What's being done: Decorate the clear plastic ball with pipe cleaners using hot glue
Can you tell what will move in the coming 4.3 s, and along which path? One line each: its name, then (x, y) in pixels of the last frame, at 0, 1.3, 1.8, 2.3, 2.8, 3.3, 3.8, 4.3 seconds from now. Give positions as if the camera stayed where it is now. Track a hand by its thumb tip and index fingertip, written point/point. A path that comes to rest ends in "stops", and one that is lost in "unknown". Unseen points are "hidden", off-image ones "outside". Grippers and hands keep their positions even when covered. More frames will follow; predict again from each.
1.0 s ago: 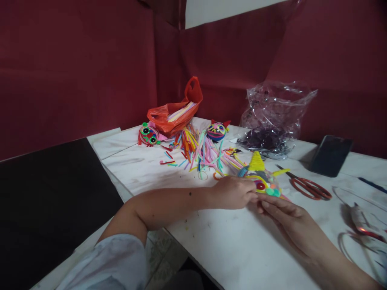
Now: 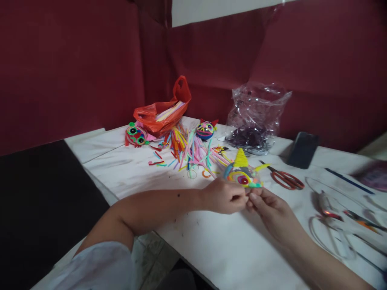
purple pipe cleaner: hidden hidden hidden hidden (169, 147) (199, 224) (231, 181) (249, 168)
left hand: (243, 199)/(236, 205) (170, 150)/(175, 152) (177, 158)/(174, 160) (178, 157)/(176, 155) (172, 143)/(169, 142) (192, 229)/(199, 231) (229, 177)/(228, 176) (235, 167)/(228, 166)
right hand: (250, 193)/(252, 205) (227, 220)/(226, 226) (227, 219)/(226, 227) (228, 219)/(226, 227) (227, 220)/(227, 228) (264, 231)/(266, 204) (251, 201)/(244, 205) (267, 179)/(262, 182)

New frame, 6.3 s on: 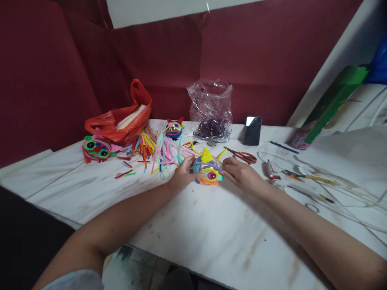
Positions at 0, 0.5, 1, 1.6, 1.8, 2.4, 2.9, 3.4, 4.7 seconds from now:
clear plastic ball decorated with yellow ears and pipe cleaners: (207, 170) (204, 171) (195, 160) (201, 166) (202, 166) (200, 164) (204, 167) stops
purple pipe cleaner: (209, 165) (211, 169) (226, 180) (223, 194) stops
white hot glue gun: (273, 174) (273, 174) (273, 174) (273, 174) (275, 172) (297, 157) (236, 199) stops
left hand: (204, 175)/(197, 158) (209, 179)/(198, 156) (199, 167)/(185, 149) (205, 171)/(193, 152) (206, 172)/(194, 153) (206, 174)/(192, 153) (207, 179)/(198, 155) stops
right hand: (221, 172)/(222, 176) (219, 174)/(221, 181) (230, 180)/(231, 180) (282, 159)/(278, 161) (289, 177)/(285, 173) (288, 167)/(276, 167) (238, 207)/(234, 206) (240, 209)/(233, 205) (242, 209)/(238, 208)

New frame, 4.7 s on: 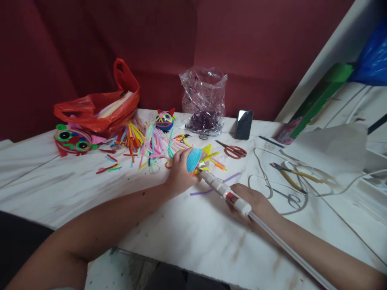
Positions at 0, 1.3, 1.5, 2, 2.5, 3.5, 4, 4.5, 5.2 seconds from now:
right hand: (232, 202)/(228, 202) (232, 202)/(227, 203) (232, 202)/(227, 202) (230, 203)/(229, 204) (231, 202)/(228, 203) (233, 202)/(234, 208) (232, 202)/(232, 207) (231, 203)/(230, 206) (234, 200)/(235, 206)

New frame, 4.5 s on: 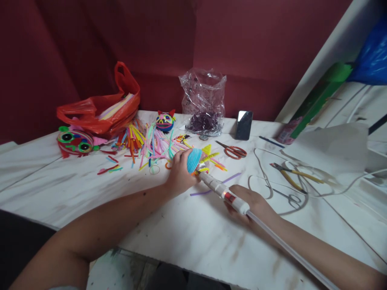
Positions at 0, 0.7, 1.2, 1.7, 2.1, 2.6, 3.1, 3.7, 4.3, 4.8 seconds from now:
white hot glue gun: (225, 194) (231, 189) (231, 188) (231, 188) (232, 188) (232, 188) (226, 191) (226, 189) (231, 188) (233, 186)
right hand: (231, 203)/(229, 206) (234, 199)/(234, 206) (236, 198)/(237, 206) (235, 199)/(237, 207) (235, 197)/(236, 204) (236, 197)/(237, 205) (228, 201)/(229, 205) (228, 201)/(229, 206) (234, 198)/(237, 206) (236, 197)/(237, 205)

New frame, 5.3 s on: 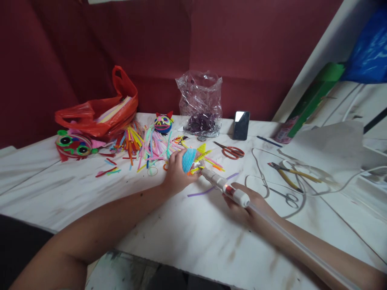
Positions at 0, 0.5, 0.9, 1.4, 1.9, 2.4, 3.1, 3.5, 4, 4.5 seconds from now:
clear plastic ball decorated with yellow ears and pipe cleaners: (191, 161) (191, 161) (178, 153) (180, 153) (180, 154) (196, 165) (197, 169) stops
purple pipe cleaner: (213, 188) (213, 188) (213, 188) (213, 188) (209, 178) (214, 166) (209, 175) (208, 175) (207, 172) (210, 169)
white hot glue gun: (226, 188) (220, 191) (257, 164) (260, 172) stops
left hand: (198, 173)/(187, 150) (197, 173)/(188, 150) (187, 161)/(171, 144) (188, 161)/(172, 144) (186, 160)/(174, 144) (199, 175)/(187, 152) (203, 183)/(193, 156) (204, 182)/(193, 156) (197, 173)/(192, 154) (195, 171)/(190, 153)
right hand: (228, 198)/(230, 203) (223, 202)/(224, 204) (259, 171)/(258, 167) (262, 174)/(265, 172) (211, 177)/(209, 182) (215, 163)/(217, 168) (209, 175)/(209, 180) (209, 176)/(208, 180) (211, 173)/(210, 175) (209, 171)/(215, 177)

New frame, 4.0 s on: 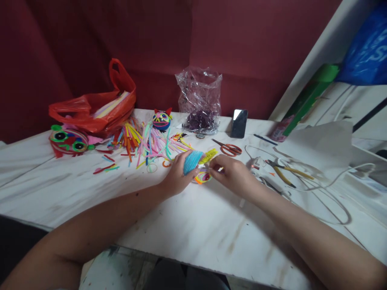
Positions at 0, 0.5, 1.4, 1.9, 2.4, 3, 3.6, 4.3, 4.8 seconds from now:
purple pipe cleaner: (207, 168) (210, 165) (208, 165) (209, 165) (208, 165) (208, 164) (208, 164) (202, 162) (200, 160)
left hand: (197, 169)/(192, 151) (195, 167)/(190, 150) (187, 159)/(190, 150) (192, 166)/(190, 149) (192, 166)/(190, 148) (191, 166)/(190, 148) (190, 162)/(190, 149) (195, 163)/(186, 149) (196, 162)/(185, 149)
right hand: (211, 170)/(211, 172) (209, 168)/(215, 173) (209, 170)/(213, 172) (207, 169)/(213, 172) (208, 169)/(214, 171) (207, 169)/(213, 171) (207, 168)/(213, 171) (206, 167)/(204, 167) (206, 170)/(199, 171)

